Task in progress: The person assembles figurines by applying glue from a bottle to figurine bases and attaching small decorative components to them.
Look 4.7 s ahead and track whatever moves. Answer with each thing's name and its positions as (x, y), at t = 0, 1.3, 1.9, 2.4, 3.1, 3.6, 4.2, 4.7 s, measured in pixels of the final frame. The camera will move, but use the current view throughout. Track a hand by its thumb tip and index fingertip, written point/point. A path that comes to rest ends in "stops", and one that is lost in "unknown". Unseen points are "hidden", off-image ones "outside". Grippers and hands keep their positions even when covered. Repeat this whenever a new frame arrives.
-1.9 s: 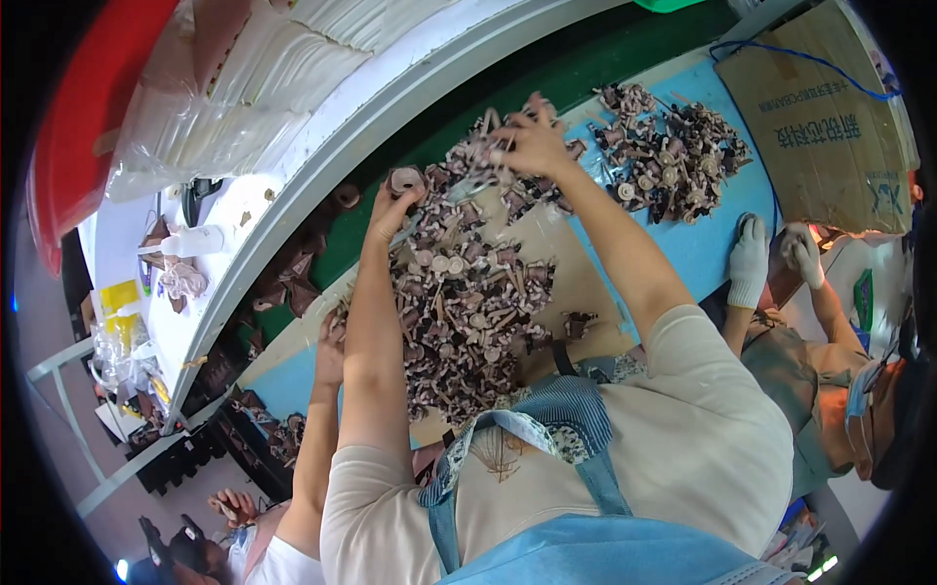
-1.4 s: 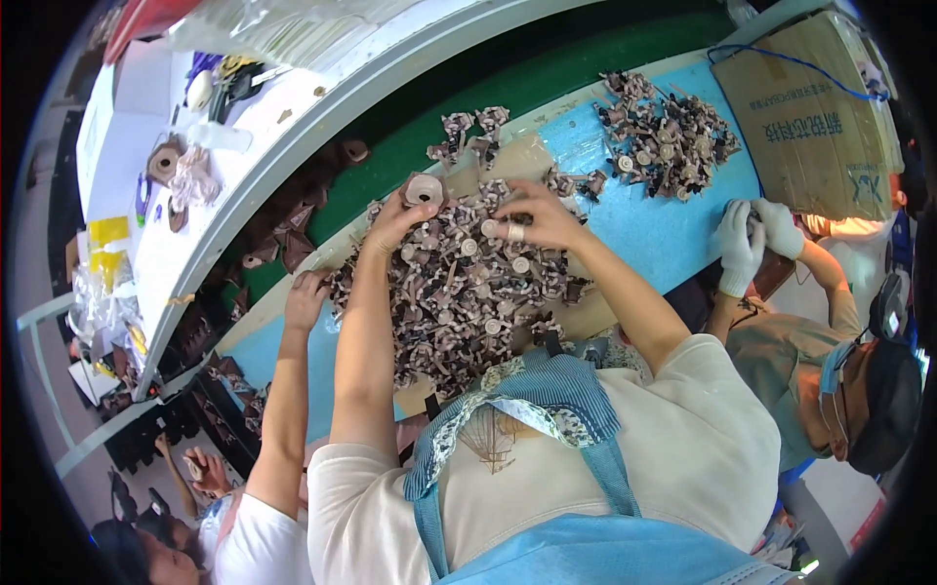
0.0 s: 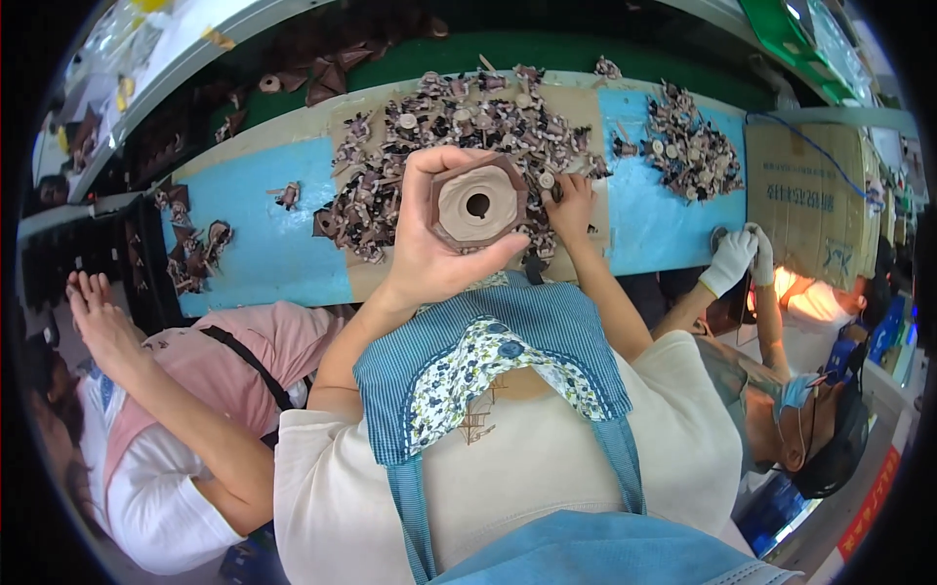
brown faceted figurine base: (477, 205) (402, 194) (441, 187) (454, 213) (487, 223) (463, 210) (263, 170) (217, 186)
small figurine with round foot: (558, 190) (534, 178) (572, 192) (520, 230) (541, 249) (511, 205) (247, 174) hidden
left hand: (519, 247)/(471, 162) (491, 233)/(435, 141) (510, 250)/(452, 144) (544, 241)/(496, 155) (547, 240)/(520, 176) (510, 267)/(516, 174) (255, 164)/(271, 158) (351, 62)/(353, 68)
right hand: (546, 196)/(554, 182) (549, 218)/(547, 153) (555, 215)/(566, 162) (524, 234)/(505, 205) (537, 266)/(537, 235) (540, 211)/(478, 181) (501, 121)/(500, 95) outside

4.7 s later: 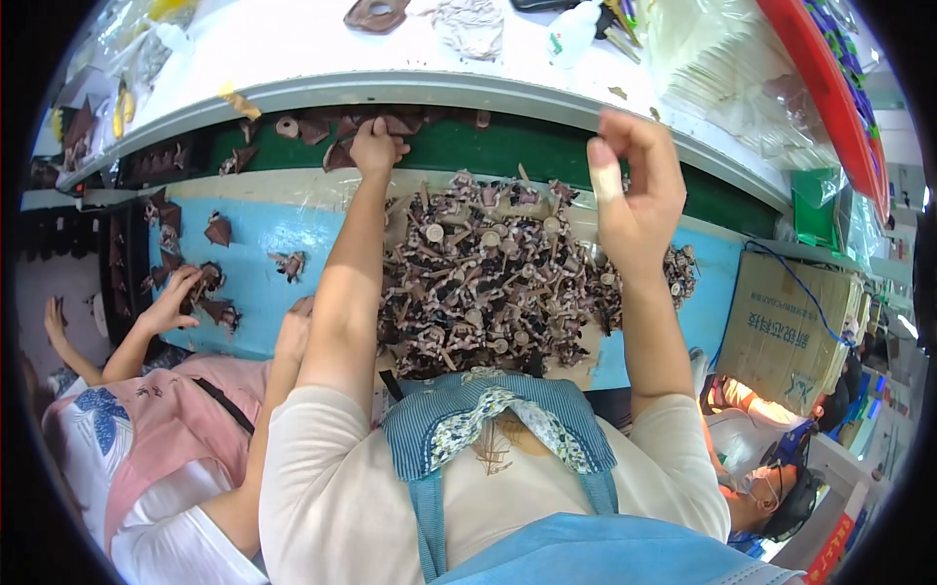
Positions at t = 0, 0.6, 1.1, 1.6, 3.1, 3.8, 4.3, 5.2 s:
brown faceted figurine base: (392, 129) (486, 379) (532, 442) (525, 450) (585, 423) (561, 520) outside (559, 540)
small figurine with round foot: hidden hidden hidden hidden (558, 204) (609, 208) (632, 283) (624, 364)
white glue bottle: (574, 34) (640, 222) (634, 400) (617, 413) hidden hidden hidden hidden
left hand: (385, 122)/(384, 127) (469, 324)/(477, 239) (546, 434)/(536, 331) (544, 438)/(536, 339) (499, 307)/(458, 265) (553, 294)/(451, 351) (557, 367)/(402, 478) (578, 456)/(584, 386)
right hand: (591, 147)/(605, 122) (621, 244)/(638, 184) (606, 427)/(632, 393) (603, 429)/(616, 416) (567, 220)/(558, 195) (600, 225)/(603, 206) (640, 308)/(637, 283) (596, 444)/(618, 437)

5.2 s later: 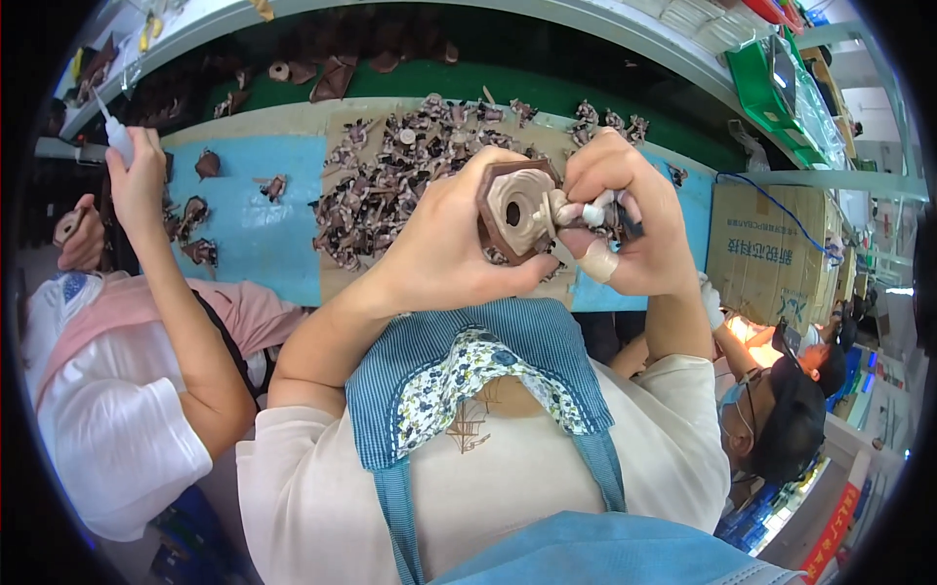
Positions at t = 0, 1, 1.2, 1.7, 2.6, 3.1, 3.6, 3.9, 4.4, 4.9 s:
brown faceted figurine base: (517, 211) (513, 235) (503, 229) (457, 188) (208, 132) stops
brown faceted figurine base: hidden hidden hidden hidden (397, 74) (449, 119) (423, 118) (440, 129) (480, 168) (475, 168)
small figurine with round foot: (589, 215) (542, 254) (544, 234) (493, 190) (210, 119) stops
white glue bottle: hidden hidden hidden hidden outside outside outside (559, 52) (589, 160) (575, 161)
left hand: (549, 267)/(536, 171) (541, 291)/(539, 205) (534, 290)/(540, 208) (457, 204)/(470, 182) (388, 72)/(387, 76) (445, 136)/(449, 101) (466, 158)/(433, 96) (488, 176)/(455, 99) (526, 222)/(498, 136) (520, 220)/(494, 139)
right hand: (564, 241)/(579, 200) (548, 264)/(538, 230) (540, 240)/(524, 195) (488, 201)/(465, 152) (526, 79)/(522, 71) (476, 104)/(463, 93) outside (557, 71)/(545, 27) (576, 187)/(579, 137) (577, 184)/(566, 135)

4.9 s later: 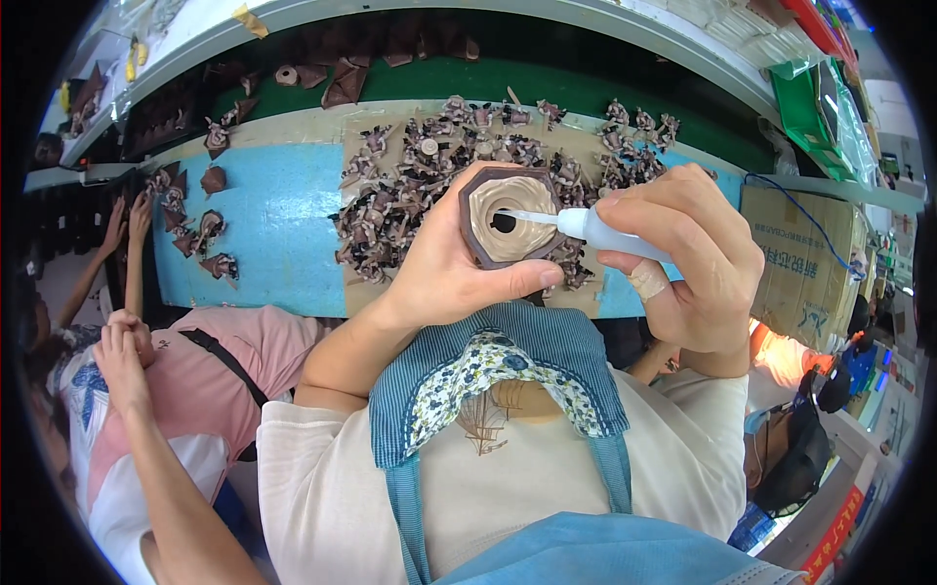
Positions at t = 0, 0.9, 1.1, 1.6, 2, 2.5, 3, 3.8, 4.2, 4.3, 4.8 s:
brown faceted figurine base: (511, 218) (400, 162) (416, 151) (452, 141) (458, 157) (518, 214) (522, 229) (534, 243) (462, 180) (376, 172) (240, 132)
small figurine with round foot: hidden (517, 88) (513, 103) (527, 105) (572, 133) (590, 226) (556, 240) (571, 224) (488, 151) (379, 139) hidden
white glue bottle: (622, 233) hidden hidden hidden hidden hidden hidden hidden hidden hidden outside
left hand: (558, 281)/(531, 181) (443, 192)/(383, 112) (470, 162)/(396, 103) (517, 131)/(418, 106) (510, 195)/(444, 121) (567, 252)/(515, 178) (550, 250)/(521, 187) (566, 296)/(555, 220) (478, 198)/(455, 166) (380, 160)/(379, 155) (365, 87)/(337, 87)
right hand: (621, 251)/(617, 209) outside (522, 105)/(512, 85) (524, 122)/(519, 104) (582, 120)/(562, 105) (560, 235)/(607, 192) (548, 250)/(558, 229) (563, 238)/(573, 210) (529, 183)/(555, 144) (539, 163)/(560, 126) (574, 100)/(576, 83)

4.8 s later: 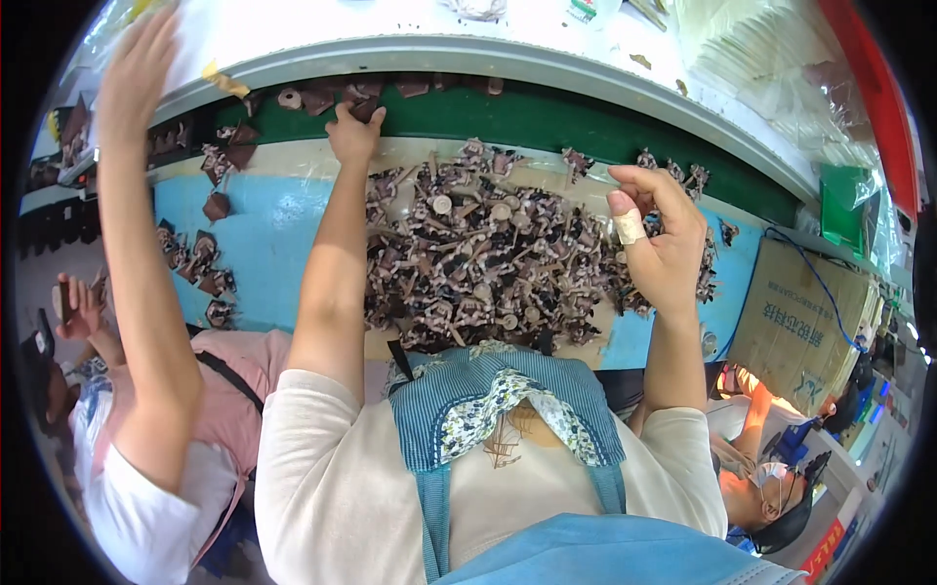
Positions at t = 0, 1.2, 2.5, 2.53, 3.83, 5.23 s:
brown faceted figurine base: (362, 104) (523, 354) (429, 262) (427, 259) (456, 332) (500, 348)
small figurine with round foot: hidden hidden hidden hidden (635, 266) (627, 355)
white glue bottle: (587, 7) (635, 376) hidden hidden hidden hidden
left hand: (379, 110)/(348, 107) (567, 408)/(537, 308) (447, 313)/(414, 230) (448, 311)/(416, 227) (553, 339)/(392, 415) (546, 408)/(526, 324)
right hand: (611, 196)/(616, 176) (610, 413)/(642, 386) outside outside (649, 277)/(643, 217) (611, 383)/(626, 310)

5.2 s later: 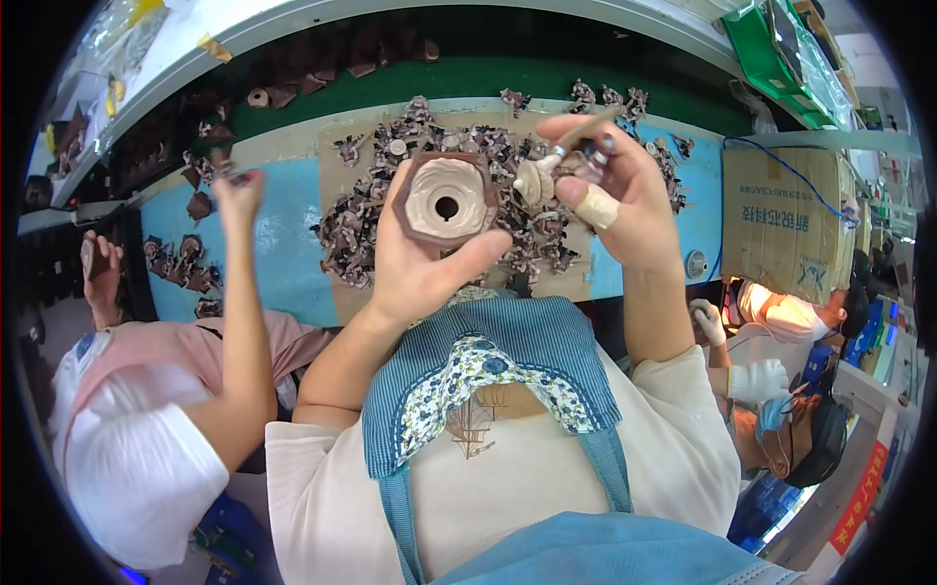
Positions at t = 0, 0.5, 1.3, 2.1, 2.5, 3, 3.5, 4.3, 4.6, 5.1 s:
brown faceted figurine base: (447, 200) (488, 209) (510, 233) (522, 247) (510, 216) (519, 237) (521, 233) (500, 219) (490, 222) (306, 177)
small figurine with round foot: (564, 164) (513, 225) (519, 266) (541, 257) (548, 231) (536, 263) (545, 231) (532, 211) (526, 193) (295, 157)
left hand: (506, 249)/(462, 167) (541, 240)/(492, 171) (538, 248)/(508, 197) (546, 248)/(525, 208) (551, 231)/(497, 179) (549, 242)/(520, 200) (557, 260)/(525, 192) (532, 276)/(516, 191) (525, 268)/(510, 182) (291, 172)/(305, 164)
right hand: (555, 189)/(549, 130) (514, 245)/(506, 207) (512, 273)/(528, 252) (542, 269)/(539, 242) (545, 240)/(549, 217) (530, 257)/(542, 237) (542, 255)/(541, 218) (548, 233)/(524, 185) (510, 212)/(509, 173) (514, 154)/(504, 104)

